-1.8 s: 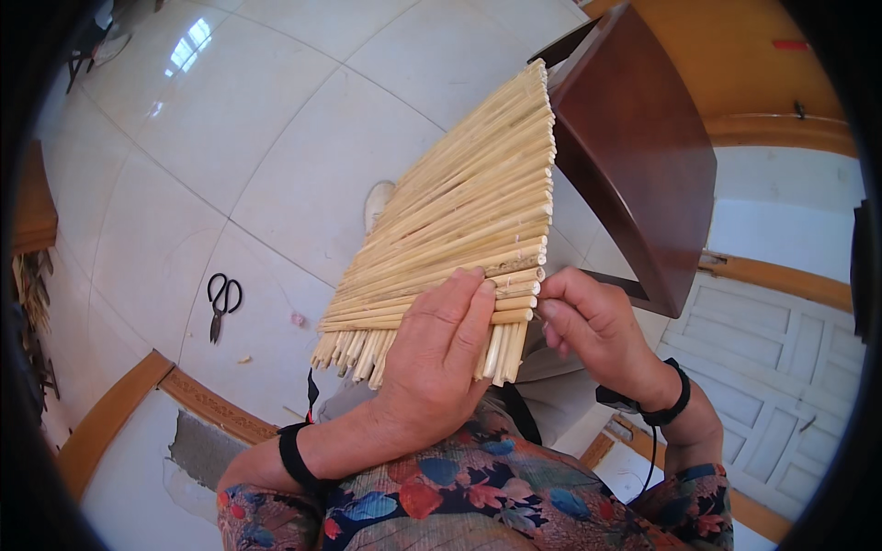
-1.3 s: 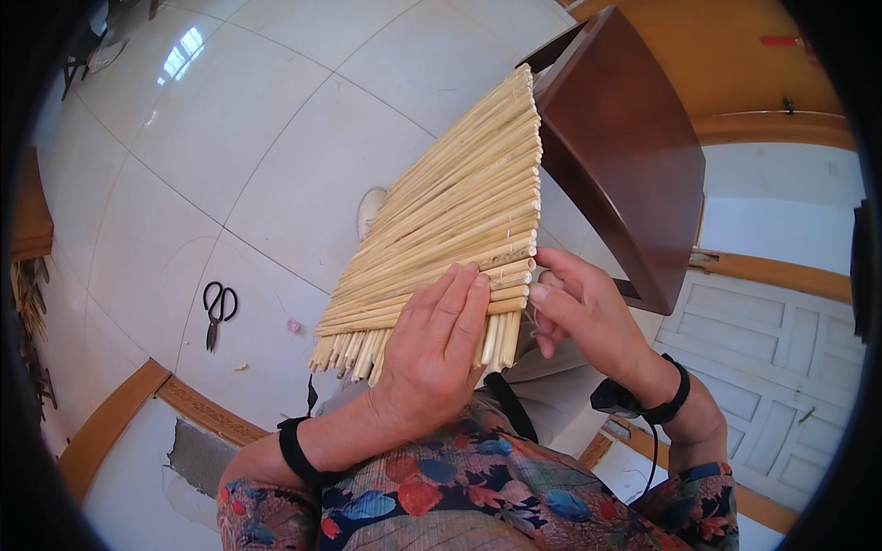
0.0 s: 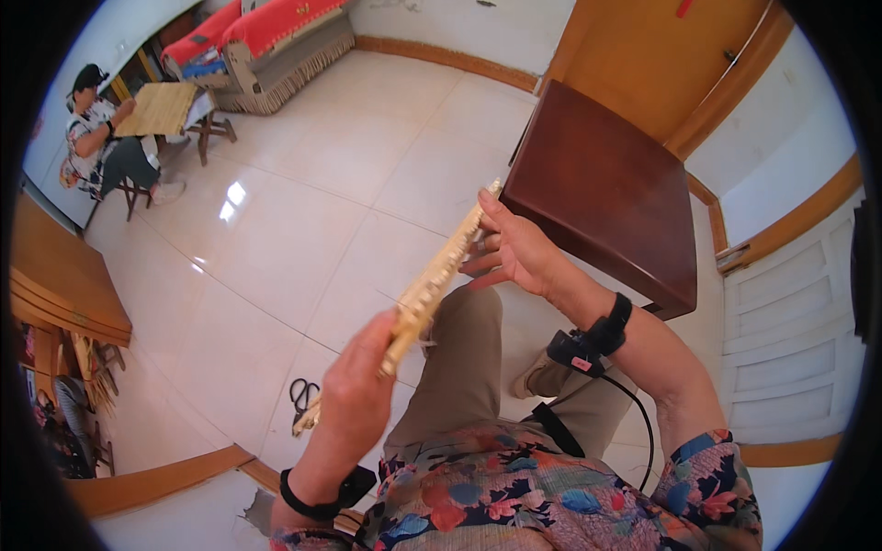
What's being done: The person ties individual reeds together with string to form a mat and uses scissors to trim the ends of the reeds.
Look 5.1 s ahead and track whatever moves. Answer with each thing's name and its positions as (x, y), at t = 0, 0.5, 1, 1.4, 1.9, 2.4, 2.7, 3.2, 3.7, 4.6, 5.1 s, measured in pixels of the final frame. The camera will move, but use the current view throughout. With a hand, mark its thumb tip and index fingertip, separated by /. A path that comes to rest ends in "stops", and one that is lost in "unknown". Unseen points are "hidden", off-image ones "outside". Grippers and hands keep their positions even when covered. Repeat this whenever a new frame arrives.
reed mat: (434, 282) (462, 244) (594, 263) (572, 276) (562, 286) (560, 281) (562, 282) (567, 276) (571, 278) (562, 271) (567, 276)
thin white string: hidden hidden hidden hidden hidden hidden hidden (532, 381) (548, 364) (594, 344) (514, 386)
left hand: (387, 353)/(389, 311) (474, 382)/(491, 345) (483, 342)/(478, 300) (481, 395)/(484, 396) (503, 391)/(511, 381) (507, 392)/(515, 381) (512, 386)/(513, 375) (500, 377)/(503, 362) (497, 370)/(496, 354) (499, 367)/(509, 349) (490, 369)/(495, 348)
right hand: (483, 194)/(466, 227) (563, 215)/(549, 174) (637, 332)/(639, 310) (595, 363)/(596, 346) (554, 414)/(548, 430) (520, 385)/(520, 379) (515, 385)/(519, 382) (557, 348)/(547, 359) (602, 339)/(604, 338) (523, 370)/(529, 363) (529, 398)/(528, 393)

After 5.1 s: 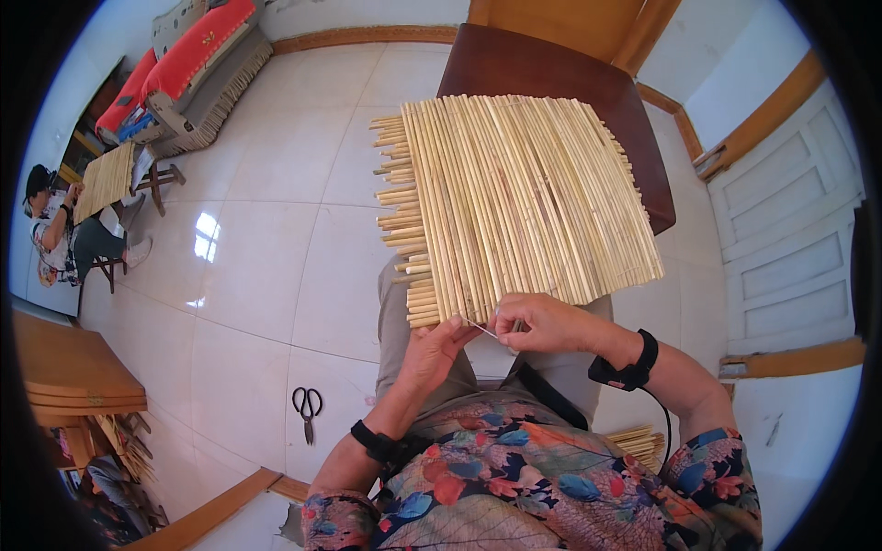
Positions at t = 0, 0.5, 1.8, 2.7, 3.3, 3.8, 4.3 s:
thin white string: (482, 329) (532, 323) (561, 297) (545, 268) (485, 292) (476, 305) (467, 307)
left hand: (456, 318)/(460, 296) (453, 315)/(456, 292) (448, 312)/(459, 298) (457, 330)/(471, 318) stops
right hand: (501, 339)/(501, 334) (596, 337)/(597, 331) (650, 283)/(653, 284) (650, 220)/(640, 220) (511, 260)/(509, 258) (492, 297)/(489, 296) (481, 308)/(474, 300)

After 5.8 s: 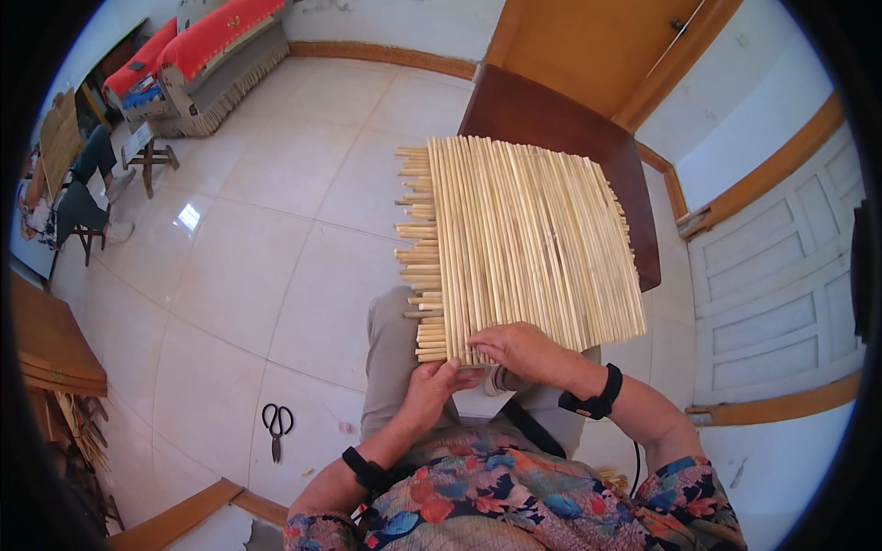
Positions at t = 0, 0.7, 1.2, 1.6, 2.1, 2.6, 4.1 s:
thin white string: (466, 346) (448, 354) (441, 355) (437, 356) (436, 357) (433, 358) hidden
left hand: (454, 359)/(468, 353) (458, 360)/(475, 356) (460, 365)/(476, 360) stops
right hand: (481, 352)/(472, 344) (487, 354)/(477, 349) (490, 356)/(483, 354) (490, 357)/(483, 354) (486, 347)/(479, 342) (485, 354)/(477, 350) (491, 361)/(489, 356)

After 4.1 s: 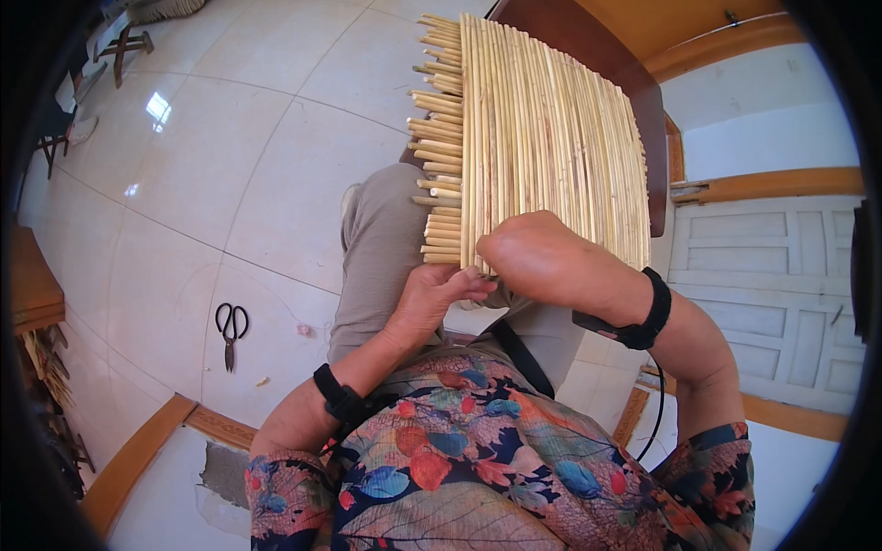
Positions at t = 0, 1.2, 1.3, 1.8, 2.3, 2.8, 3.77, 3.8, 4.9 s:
reed mat: (535, 145) (533, 142) (533, 142) (531, 143) (533, 145) (545, 150) (694, 409) (696, 414) (633, 454)
left hand: (473, 270)/(485, 274) (447, 251)/(459, 255) (446, 252)/(460, 256) (445, 252)/(458, 259) (446, 254)/(461, 260) (446, 256)/(453, 277) (642, 468)/(695, 386) (656, 474)/(700, 390) unknown
right hand: (506, 271)/(504, 265) (502, 257)/(500, 256) (503, 261)/(503, 259) (498, 264)/(498, 257) (494, 270)/(495, 263) (532, 269)/(533, 221) (701, 377)/(748, 385) (708, 377)/(757, 384) (760, 397)/(829, 336)

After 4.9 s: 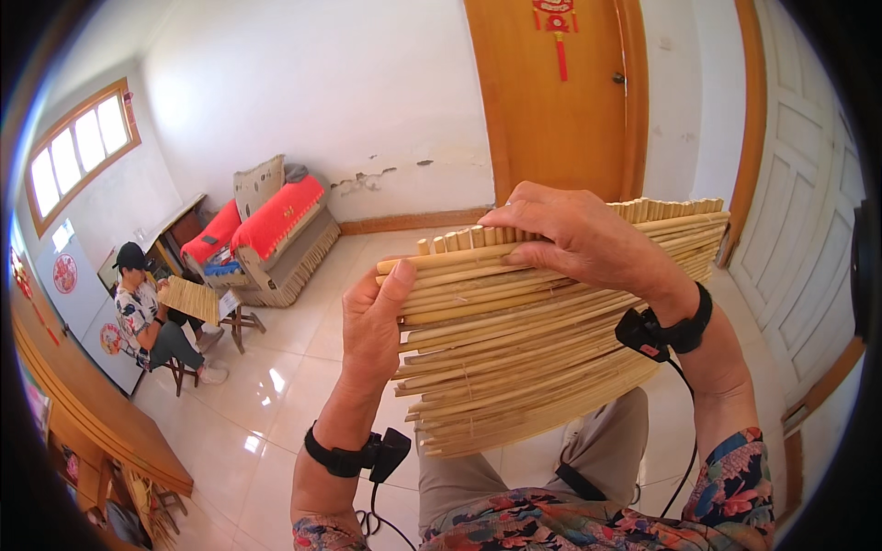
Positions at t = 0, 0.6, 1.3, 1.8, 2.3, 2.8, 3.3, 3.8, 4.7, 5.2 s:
reed mat: (537, 331) (492, 367) (471, 380) (461, 380) (474, 381) (481, 377) (472, 362) (489, 372) (460, 427) (445, 415)
left hand: (398, 262)/(422, 261) (354, 324)/(379, 329) (332, 339)/(357, 342) (342, 340)/(361, 341) (351, 338)/(371, 339) (366, 339)/(381, 337) (389, 320)/(395, 308) (467, 311)/(470, 302) (453, 466)/(456, 445) (449, 488)/(457, 465)
right hand: (514, 255)/(491, 223) (435, 307)/(421, 292) (406, 320)/(395, 307) (421, 319)/(405, 299) (435, 319)/(416, 297) (447, 321)/(428, 298) (496, 321)/(477, 286) (534, 352)/(540, 315) (493, 484)/(496, 464) (487, 454)/(473, 439)

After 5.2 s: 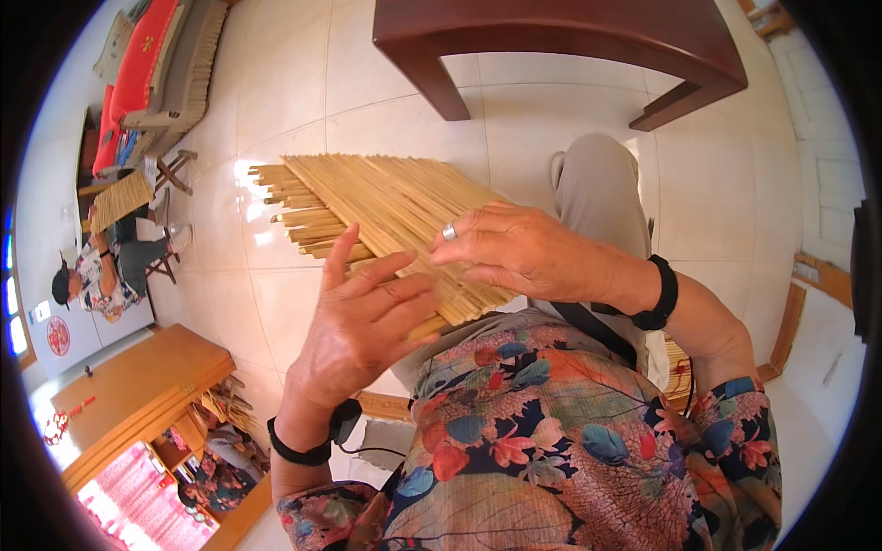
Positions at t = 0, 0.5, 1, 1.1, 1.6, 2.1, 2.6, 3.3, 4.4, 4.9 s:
reed mat: (386, 220) (368, 199) (383, 121) (393, 119) (391, 127) (399, 113) (409, 120) (426, 123) (407, 134) (409, 138)
thin white string: hidden hidden hidden hidden hidden hidden hidden (508, 144) (455, 222) (445, 230)
left hand: (426, 336)/(427, 305) (423, 314)/(413, 267) (469, 220)/(464, 168) (494, 209)/(486, 172) (479, 222)/(471, 196) (468, 208)/(475, 184) (450, 213)/(468, 211) (396, 254)/(442, 208) (355, 257)/(396, 228) (341, 263)/(405, 224)
right hand: (468, 274)/(441, 259) (481, 254)/(468, 256) (537, 196)/(519, 191) (552, 187)/(540, 178) (536, 212)/(518, 210) (527, 210)/(519, 198) (518, 209)/(521, 198) (502, 239)/(492, 228) (476, 267)/(476, 253) (471, 273)/(453, 258)

